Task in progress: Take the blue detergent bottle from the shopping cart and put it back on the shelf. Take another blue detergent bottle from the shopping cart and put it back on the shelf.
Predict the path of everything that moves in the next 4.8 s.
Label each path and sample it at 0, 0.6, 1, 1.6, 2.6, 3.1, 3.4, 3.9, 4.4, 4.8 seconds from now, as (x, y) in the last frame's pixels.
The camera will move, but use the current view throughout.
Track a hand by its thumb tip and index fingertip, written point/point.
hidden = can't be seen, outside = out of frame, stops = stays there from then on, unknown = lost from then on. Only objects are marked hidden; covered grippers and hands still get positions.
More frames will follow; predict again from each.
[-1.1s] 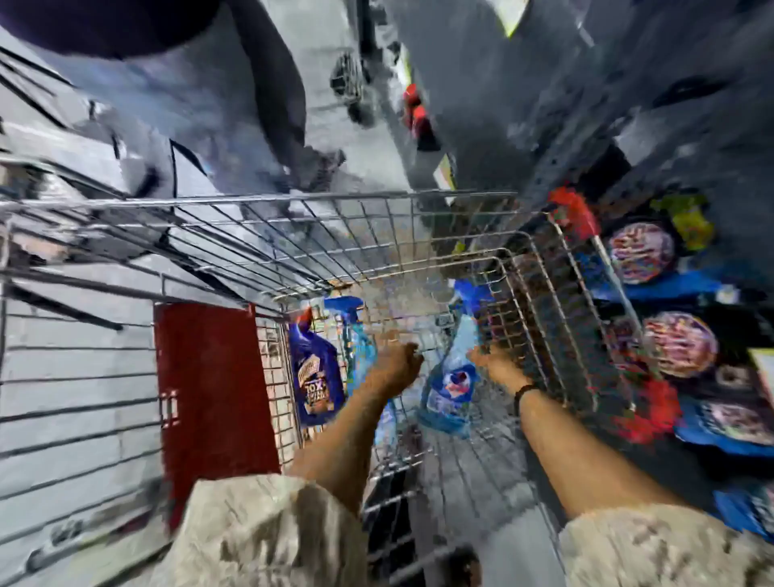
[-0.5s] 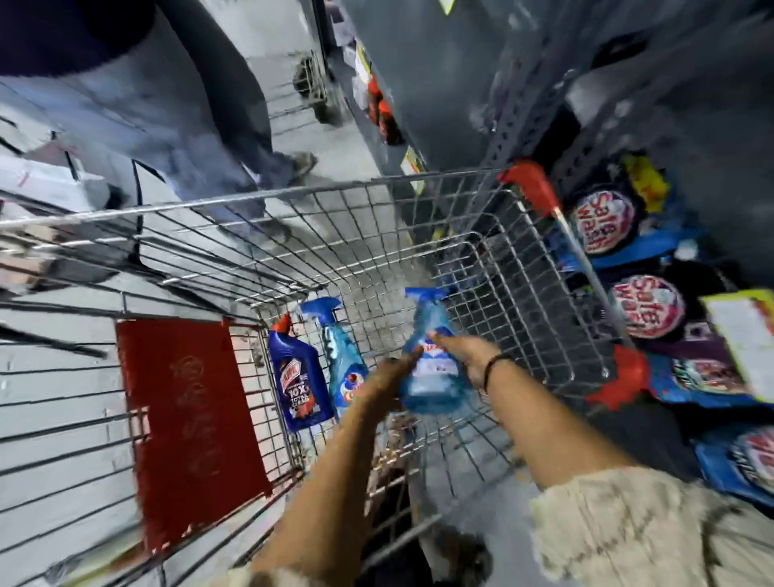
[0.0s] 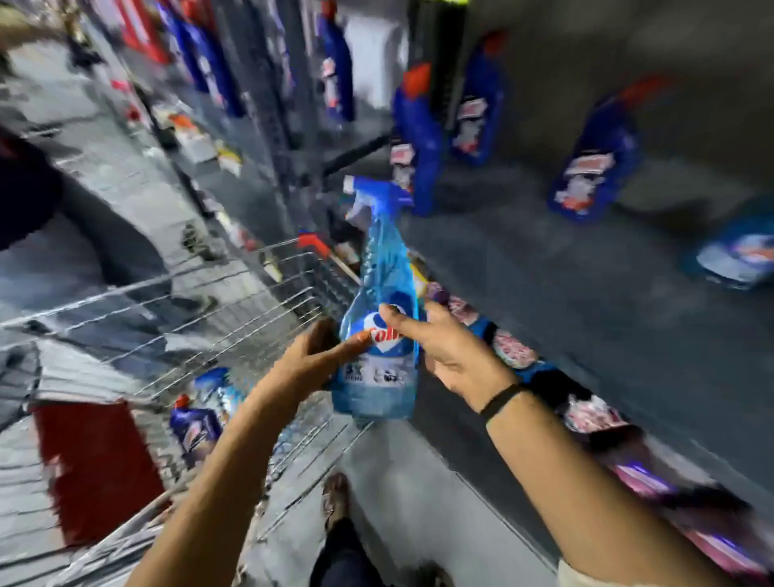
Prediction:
light blue spray bottle: (381, 312) outside outside outside stops
light blue spray bottle: (229, 399) (229, 399) (229, 399) (229, 399) (237, 408) (240, 360) (317, 331) (658, 249) outside (773, 270)
left hand: (366, 337)/(362, 336) outside outside (428, 242)/(427, 232) (232, 421)/(232, 438) (241, 362)/(243, 380) (304, 334)/(299, 337) (615, 299)/(589, 265) (713, 318)/(696, 277) (572, 278)/(563, 255)
right hand: (379, 312)/(375, 305) outside outside (517, 274)/(525, 263) (246, 424)/(256, 420) (242, 366)/(249, 378) (326, 343)/(323, 350) (619, 309)/(634, 290) (709, 326)/(738, 310) (664, 324)/(699, 308)

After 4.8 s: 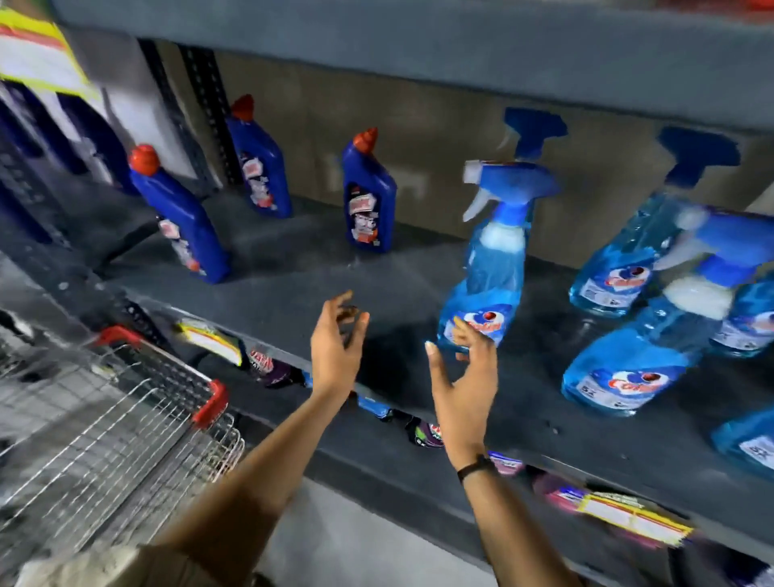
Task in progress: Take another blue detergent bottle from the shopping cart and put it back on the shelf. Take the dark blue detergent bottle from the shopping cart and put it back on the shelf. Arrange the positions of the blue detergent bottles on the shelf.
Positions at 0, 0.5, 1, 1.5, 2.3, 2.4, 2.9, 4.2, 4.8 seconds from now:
dark blue detergent bottle with red cap: outside outside outside outside (58, 417) (105, 375) (316, 258) (309, 255) (309, 255)
left hand: (364, 314)/(352, 293) outside outside outside (43, 429)/(49, 423) (90, 391)/(94, 383) (298, 278)/(293, 253) (326, 334)/(314, 329) (454, 361)/(452, 317)
right hand: (433, 340)/(455, 319) (101, 422)/(105, 412) outside/(42, 585) outside (70, 434)/(83, 419) (123, 398)/(130, 378) (313, 298)/(333, 257) (404, 336)/(411, 347) (470, 359)/(500, 344)

